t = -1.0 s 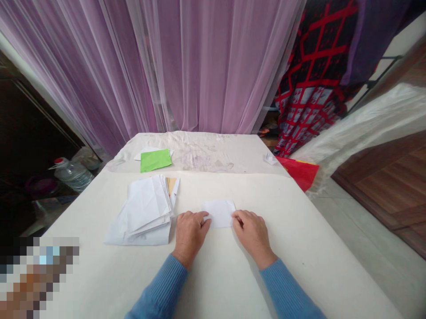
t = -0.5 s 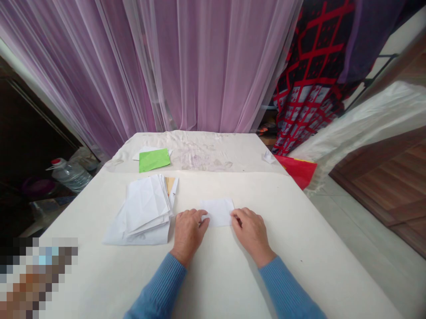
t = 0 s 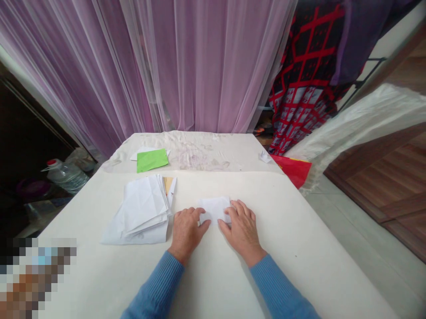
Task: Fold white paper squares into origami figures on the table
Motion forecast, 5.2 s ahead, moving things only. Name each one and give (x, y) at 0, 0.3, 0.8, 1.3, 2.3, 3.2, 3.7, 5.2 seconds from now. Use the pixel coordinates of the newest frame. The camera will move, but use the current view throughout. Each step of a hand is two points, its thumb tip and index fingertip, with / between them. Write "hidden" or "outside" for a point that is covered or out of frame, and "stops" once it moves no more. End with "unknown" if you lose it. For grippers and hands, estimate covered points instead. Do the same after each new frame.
left hand: (207, 221)/(204, 214) (207, 221)/(204, 213) (207, 221)/(203, 213) (212, 221)/(203, 212) (199, 223)/(204, 213) (198, 223)/(203, 214) (198, 223)/(203, 214) (211, 221)/(202, 213)
right hand: (223, 219)/(225, 214) (216, 221)/(222, 213) (234, 218)/(233, 215) (236, 217)/(234, 215) (221, 219)/(220, 222) (235, 217)/(235, 221) (248, 214)/(247, 219) (229, 218)/(227, 222)

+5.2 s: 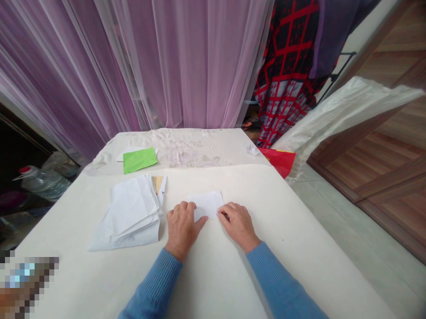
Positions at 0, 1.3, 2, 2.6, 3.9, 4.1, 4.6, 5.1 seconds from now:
left hand: (204, 217)/(194, 209) (198, 219)/(193, 210) (187, 226)/(196, 207) (191, 225)/(198, 210) (196, 212)/(200, 209) (198, 210)/(201, 209) (198, 218)/(205, 205) (200, 222)/(206, 222)
right hand: (221, 212)/(219, 215) (214, 215)/(214, 213) (226, 218)/(220, 212) (229, 220)/(219, 206) (230, 204)/(224, 203) (229, 209)/(222, 199) (225, 214)/(216, 211) (226, 218)/(219, 216)

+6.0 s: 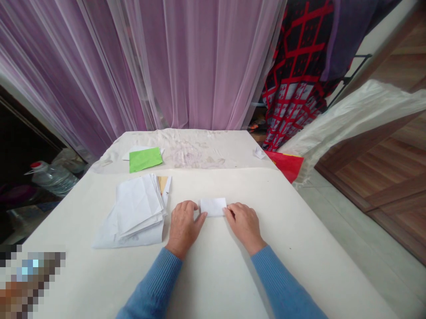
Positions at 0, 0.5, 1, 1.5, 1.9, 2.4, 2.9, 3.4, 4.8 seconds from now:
left hand: (204, 212)/(199, 210) (227, 233)/(221, 210) (228, 236)/(221, 210) (230, 238)/(221, 210) (231, 238)/(221, 210) (230, 238)/(221, 210) (230, 237)/(221, 210) (230, 237)/(221, 211) (209, 215)/(213, 212)
right hand: (226, 208)/(229, 215) (225, 208)/(228, 215) (226, 208)/(229, 215) (225, 208)/(228, 215) (225, 208)/(228, 214) (228, 207)/(227, 207) (224, 210)/(219, 202) (224, 209)/(220, 202) (219, 213)/(222, 201)

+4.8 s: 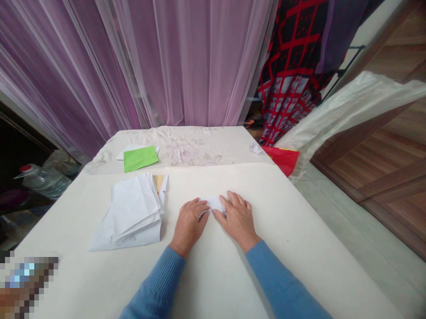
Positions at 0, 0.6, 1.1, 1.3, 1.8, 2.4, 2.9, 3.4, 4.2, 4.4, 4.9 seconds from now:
left hand: (206, 213)/(210, 209) (205, 213)/(211, 209) (208, 225)/(217, 214) (204, 223)/(210, 215) (197, 218)/(202, 221) (199, 211)/(199, 209) (200, 212)/(200, 212) (199, 212)/(200, 212) (208, 211)/(201, 211) (204, 212)/(200, 210) (196, 213)/(198, 210)
right hand: (217, 210)/(220, 197) (227, 208)/(220, 199) (227, 207)/(220, 199) (227, 207)/(219, 199) (227, 207)/(219, 200) (227, 208)/(219, 203) (211, 212)/(216, 209) (223, 210)/(224, 208) stops

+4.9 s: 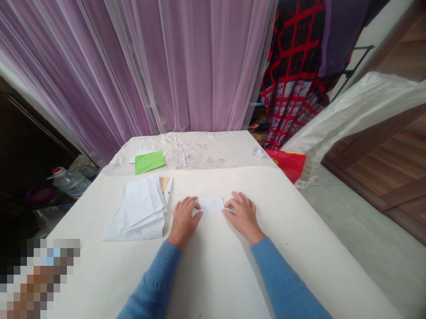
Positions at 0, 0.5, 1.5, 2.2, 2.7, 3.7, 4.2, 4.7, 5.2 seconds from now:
left hand: (198, 213)/(200, 210) (203, 214)/(201, 210) (198, 212)/(201, 210) (203, 212)/(201, 209) (205, 213)/(202, 210) (200, 213)/(201, 208) (203, 214)/(201, 204) (200, 209)/(198, 192) (197, 208)/(201, 206)
right hand: (226, 210)/(226, 209) (218, 210)/(223, 198) (228, 210)/(230, 195) (222, 211)/(224, 196) (222, 210)/(224, 198) (224, 211)/(223, 199) (224, 211)/(223, 203) (225, 207)/(225, 207) (225, 210)/(219, 206)

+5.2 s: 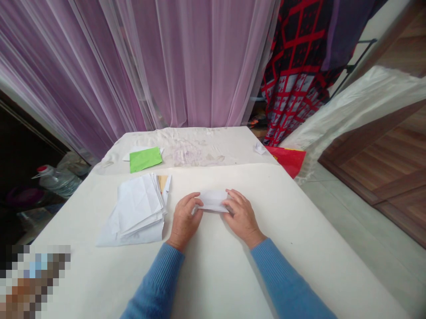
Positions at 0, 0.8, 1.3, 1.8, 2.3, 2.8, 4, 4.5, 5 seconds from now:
white paper square: (214, 201) (217, 207) (220, 209) (223, 211) (222, 214) (220, 219) stops
left hand: (198, 208)/(203, 205) (208, 211)/(211, 206) (205, 210)/(209, 200) (215, 220)/(219, 213) (217, 220)/(219, 211) (213, 220)/(216, 212) stops
right hand: (227, 209)/(221, 205) (236, 197)/(231, 192) (234, 210)/(228, 192) (232, 203)/(230, 187) (227, 206)/(223, 195) (225, 208)/(218, 208) (221, 215)/(215, 216) (220, 215)/(216, 217) (223, 211)/(218, 213)

